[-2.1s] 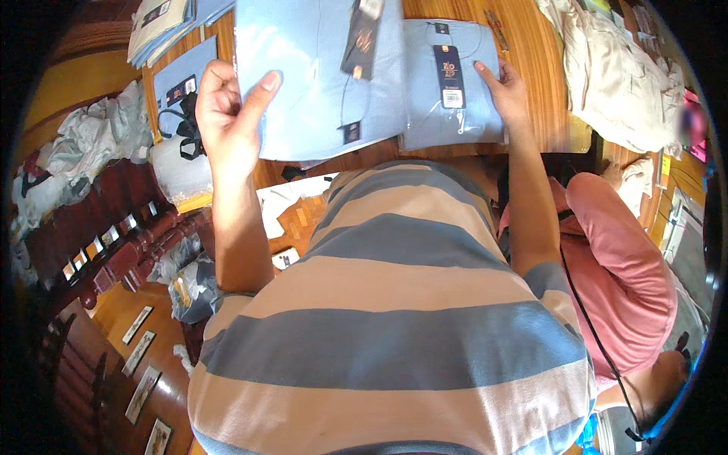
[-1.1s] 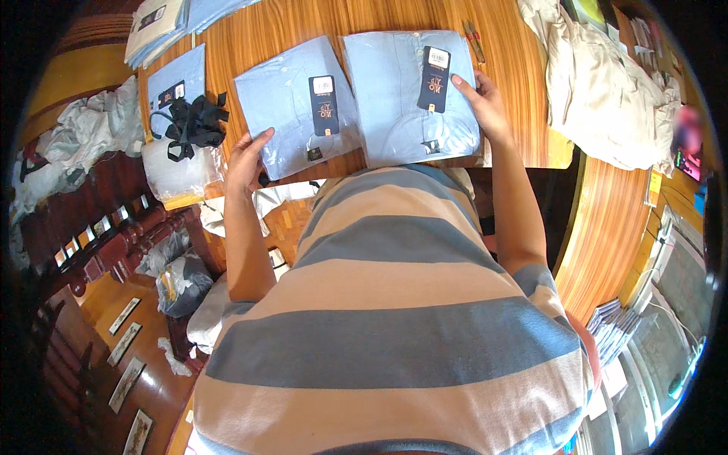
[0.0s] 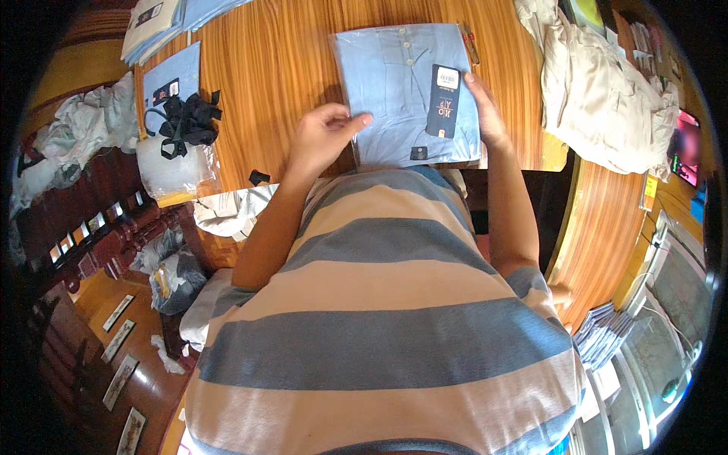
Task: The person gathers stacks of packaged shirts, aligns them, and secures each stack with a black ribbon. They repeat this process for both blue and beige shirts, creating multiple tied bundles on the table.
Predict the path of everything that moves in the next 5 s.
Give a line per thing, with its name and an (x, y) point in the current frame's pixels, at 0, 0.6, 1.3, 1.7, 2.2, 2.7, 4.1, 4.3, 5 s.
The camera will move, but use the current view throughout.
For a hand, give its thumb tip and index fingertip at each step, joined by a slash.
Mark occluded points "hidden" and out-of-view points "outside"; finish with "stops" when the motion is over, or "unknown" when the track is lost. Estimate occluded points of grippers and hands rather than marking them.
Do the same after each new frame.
stack of packaged blue shirts: (412, 100) (332, 100) (321, 89) (296, 105) (328, 96) (340, 89) stops
packaged blue shirt: (407, 94) (332, 97) (320, 87) (296, 105) hidden hidden hidden hidden hidden
packaged blue shirt: hidden hidden outside (274, 13) (332, 93) (343, 88) stops
black ribbon: hidden hidden hidden hidden hidden hidden hidden (198, 108) (57, 310)
left hand: (363, 117)/(350, 114) (291, 118)/(283, 102) (291, 121)/(269, 90) (277, 31)/(300, 12) (291, 85)/(269, 73) (305, 87)/(300, 83) (237, 92)/(237, 97) (207, 101)/(202, 115) (43, 319)/(38, 271)
right hand: (469, 74)/(451, 76) (384, 66)/(386, 67) outside (330, 35)/(335, 23) (387, 79)/(422, 46) (371, 77)/(387, 69) (411, 61)/(416, 71) (422, 56)/(422, 67) (202, 218)/(136, 124)

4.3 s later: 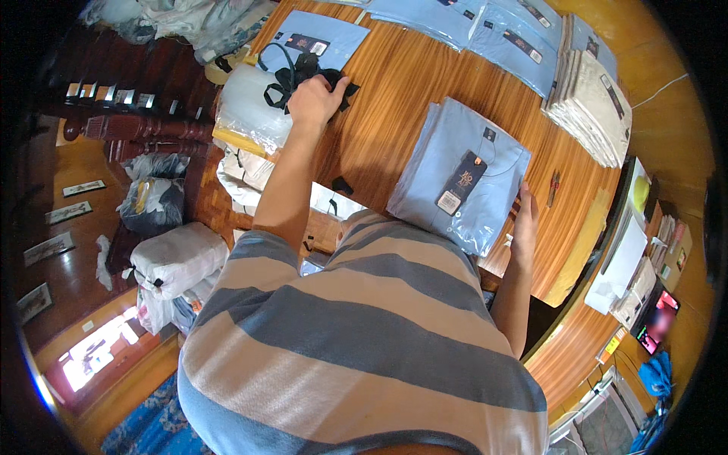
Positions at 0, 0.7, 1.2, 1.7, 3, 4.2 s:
stack of packaged blue shirts: (461, 175) (461, 175) (461, 175) (464, 170) (460, 231) (470, 178)
black ribbon: (330, 82) (196, 183) (458, 188) (454, 175) (474, 192) (383, 160)
left hand: (344, 84)/(326, 91) (118, 160)/(223, 64) (380, 158)/(388, 121) (440, 154)/(433, 141) (410, 210)/(419, 183) (342, 157)/(348, 152)
right hand: (528, 184)/(515, 187) (386, 216)/(441, 102) (528, 219)/(529, 228) (472, 200)/(494, 189) (517, 252)/(509, 236) (503, 211)/(498, 213)

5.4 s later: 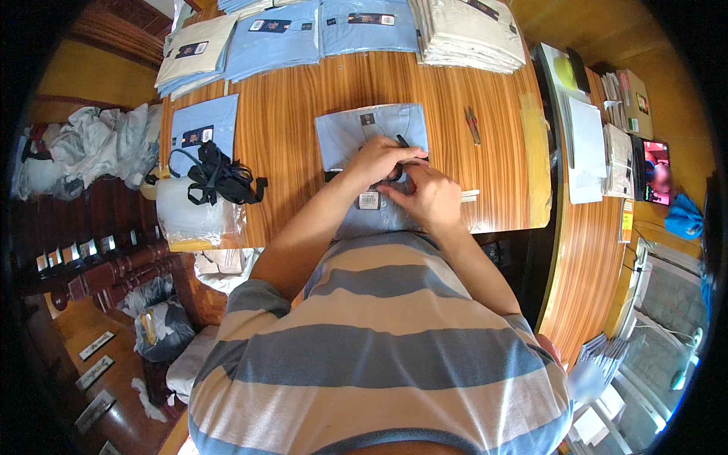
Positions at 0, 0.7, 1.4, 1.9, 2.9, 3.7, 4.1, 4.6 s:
stack of packaged blue shirts: (373, 168) (373, 168) (383, 147) (354, 169) (412, 162) stops
black ribbon: (398, 171) (413, 150) (396, 148) (358, 161) (368, 153) (379, 154) (392, 158) (394, 162)
left hand: (416, 152)/(420, 160) (406, 158)/(397, 153) (401, 152)/(387, 156) (350, 160)/(343, 171) (363, 146)/(355, 164) (319, 149)/(321, 148) (323, 129)/(334, 164) (371, 167)/(367, 158)
right hand: (390, 188)/(409, 178) (418, 145)/(418, 147) (388, 200)/(417, 157) (399, 241)/(383, 178) (376, 124)/(391, 124) (447, 148)/(456, 154) (453, 103)/(459, 125) (400, 170)/(394, 153)

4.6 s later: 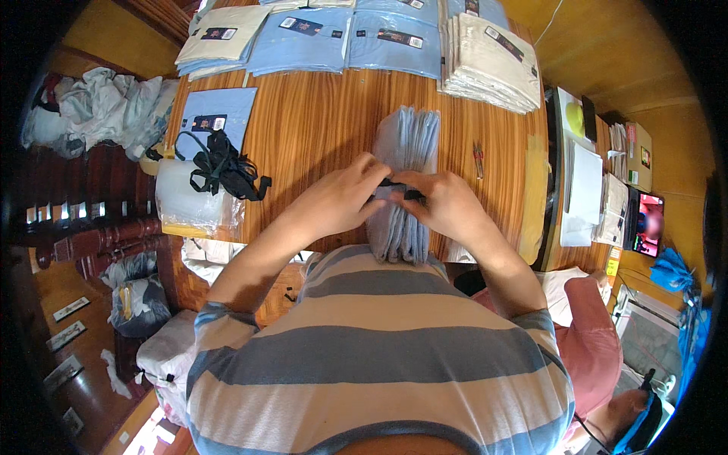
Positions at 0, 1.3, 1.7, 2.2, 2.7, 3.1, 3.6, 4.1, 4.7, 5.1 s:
black ribbon: (403, 188) (417, 178) (426, 191) (438, 196) (447, 182) (444, 194) (443, 208) (436, 202) (445, 209) (435, 200)
left hand: (380, 189)/(377, 180) (407, 168)/(415, 173) (422, 188)/(419, 181) (430, 202)/(426, 194) (439, 204)/(446, 201) (434, 209)/(437, 208) (439, 202)/(454, 197) (438, 195)/(438, 194) (456, 198)/(441, 186) (432, 219)/(419, 218)
right hand: (406, 197)/(404, 179) (426, 197)/(439, 199) (432, 202)/(446, 202) (447, 200)/(460, 204) (453, 191)/(446, 185) (449, 193)/(444, 189) (458, 198)/(456, 198) (446, 193)/(450, 188) (415, 247)/(416, 227) (479, 159)/(495, 159)

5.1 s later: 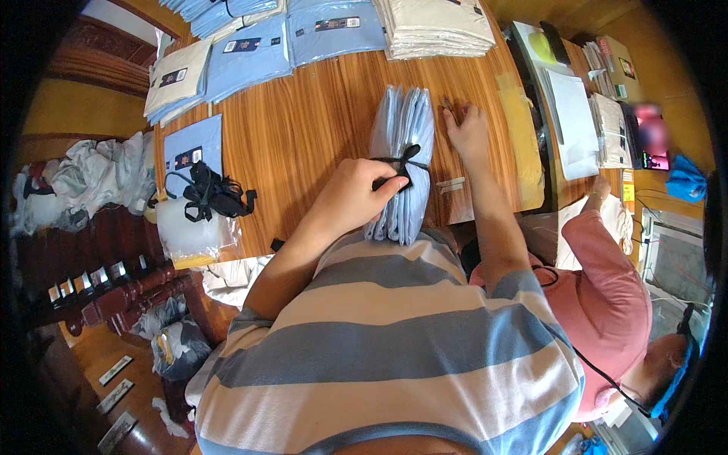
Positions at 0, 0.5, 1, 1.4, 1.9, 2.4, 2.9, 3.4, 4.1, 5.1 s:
small red thread snips: (453, 111) (454, 143) (412, 190) (409, 187) (418, 189) (407, 190) (408, 192) (404, 191) (432, 185) (430, 182)
left hand: (403, 182)/(392, 185) (391, 188)/(392, 201) (398, 190)/(401, 209) (398, 187)/(401, 205) (397, 185)/(400, 204) (394, 192)/(396, 205) (395, 192)/(398, 205) (395, 192)/(398, 206) (307, 246)/(304, 256) (408, 185)/(415, 197)
right hand: (446, 112)/(464, 107) (459, 130)/(442, 150) (417, 176)/(426, 209) (412, 177)/(417, 208) (416, 175)/(420, 204) (408, 180)/(415, 209) (409, 182)/(417, 212) (406, 181)/(413, 211) (409, 190)/(420, 200) (434, 177)/(439, 201)

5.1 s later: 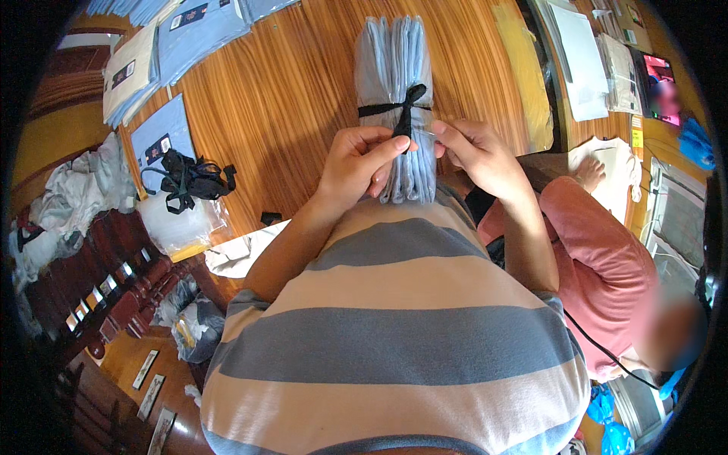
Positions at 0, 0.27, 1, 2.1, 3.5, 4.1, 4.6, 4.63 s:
stack of packaged blue shirts: (396, 110) (396, 110) (396, 110) (396, 110) (396, 110) (345, 105) (355, 88) (356, 88)
black ribbon: (406, 107) (409, 106) (413, 106) (416, 106) (404, 107) (355, 83) (374, 69) (376, 68)
small red thread snips: (430, 133) (420, 135) (414, 138) (416, 139) (456, 94) hidden hidden hidden
left hand: (403, 140)/(413, 152) (409, 142)/(414, 159) (412, 142)/(417, 158) (414, 144)/(418, 158) (310, 180)/(290, 143) (301, 146)/(292, 128) (313, 219)/(292, 198) (316, 205)/(294, 183)
right hand: (434, 128)/(442, 154) (421, 128)/(429, 156) (417, 129)/(427, 154) (420, 129)/(433, 156) (448, 91)/(469, 75) (360, 54)/(399, 39) (388, 43)/(408, 42) (390, 42)/(408, 42)

